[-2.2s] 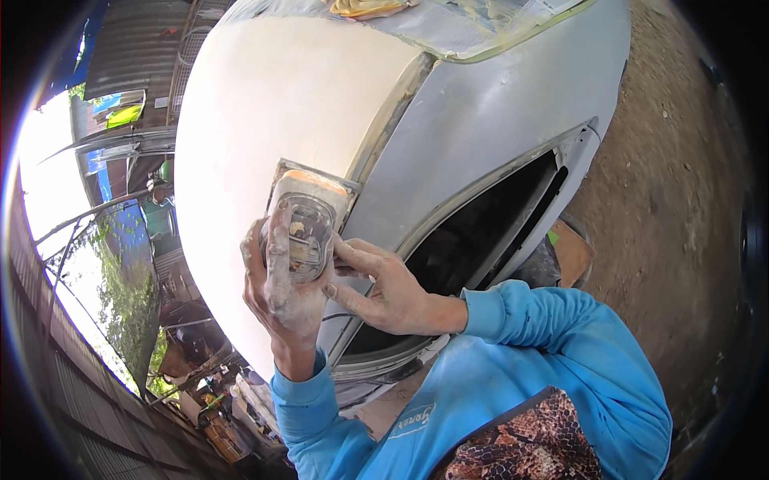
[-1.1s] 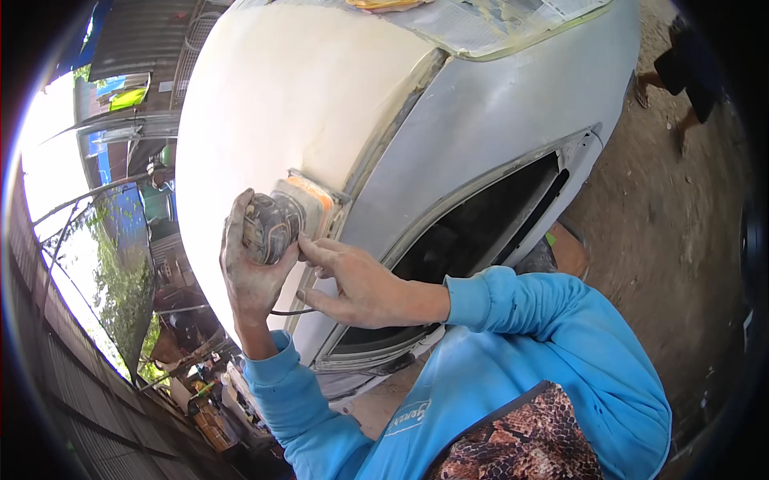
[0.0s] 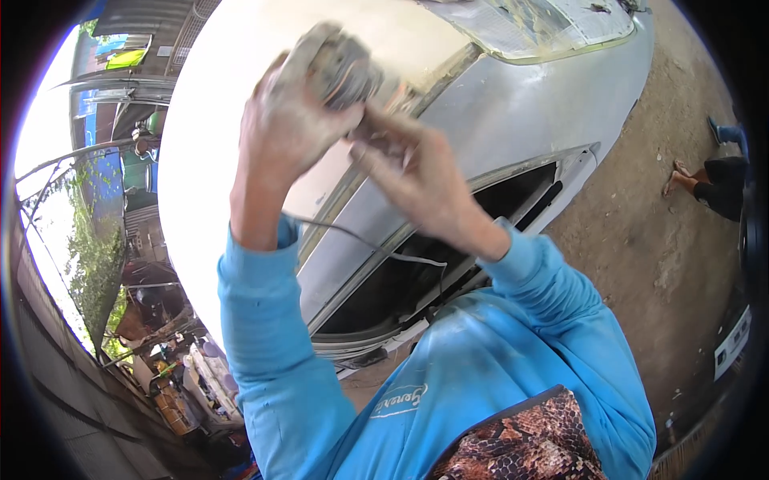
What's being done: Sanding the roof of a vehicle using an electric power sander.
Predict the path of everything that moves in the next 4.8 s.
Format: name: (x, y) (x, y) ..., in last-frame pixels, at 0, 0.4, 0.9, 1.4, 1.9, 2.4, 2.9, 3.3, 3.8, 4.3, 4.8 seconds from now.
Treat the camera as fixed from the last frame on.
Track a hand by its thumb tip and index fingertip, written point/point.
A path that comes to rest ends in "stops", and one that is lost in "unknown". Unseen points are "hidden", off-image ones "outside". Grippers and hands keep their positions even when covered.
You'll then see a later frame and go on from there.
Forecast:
orange and gray electric sander: (351, 77) (249, 229) (245, 173) (264, 55) outside outside outside outside (243, 17) outside (229, 32)
left hand: (353, 106)/(328, 35) (256, 231)/(208, 197) (241, 233)/(227, 207) (236, 270)/(223, 261) (243, 270)/(227, 262) (243, 274)/(228, 267) (237, 272)/(222, 265) (239, 272)/(223, 265) (232, 273)/(214, 265) (241, 273)/(221, 265) (229, 274)/(209, 264)
right hand: (356, 153)/(359, 129) (262, 279)/(252, 220) (233, 188)/(213, 143) (248, 54)/(240, 31) outside outside outside outside (228, 19)/(211, 5) outside (213, 34)/(195, 18)

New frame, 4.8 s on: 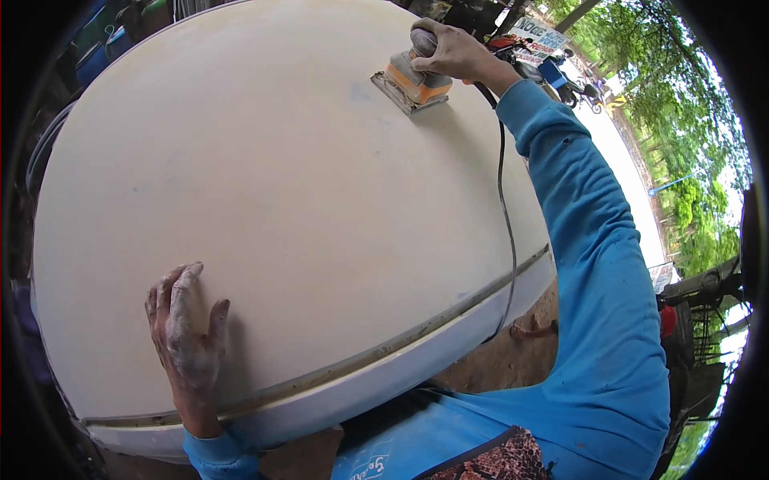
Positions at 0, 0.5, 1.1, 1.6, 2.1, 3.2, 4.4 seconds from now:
orange and gray electric sander: (416, 74) (407, 64) (468, 91) (461, 88) (463, 83) (477, 96) (480, 103)
right hand: (416, 61)/(418, 29) (405, 52)/(413, 26) (464, 80)/(474, 58) (458, 76)/(469, 54) (458, 70)/(471, 48) (469, 79)/(487, 62) (477, 83)/(491, 69)

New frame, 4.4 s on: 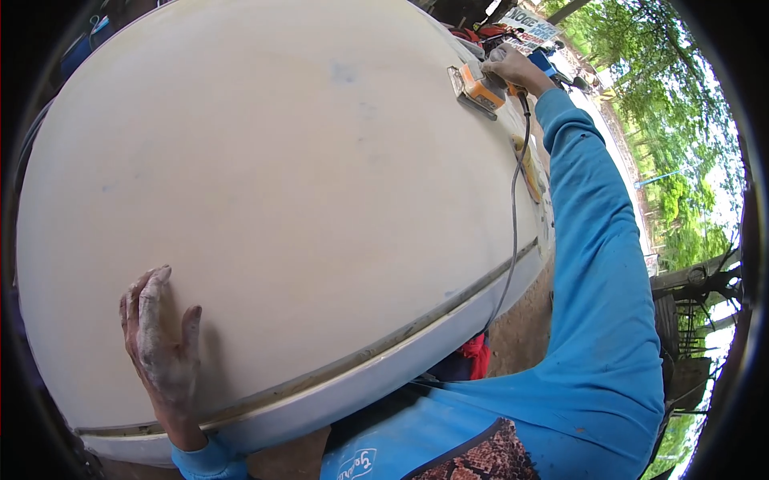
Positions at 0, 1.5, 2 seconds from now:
orange and gray electric sander: (482, 85) (491, 100) (482, 98)
right hand: (481, 65)/(495, 52) (495, 74)/(508, 75) (486, 70)/(495, 71)

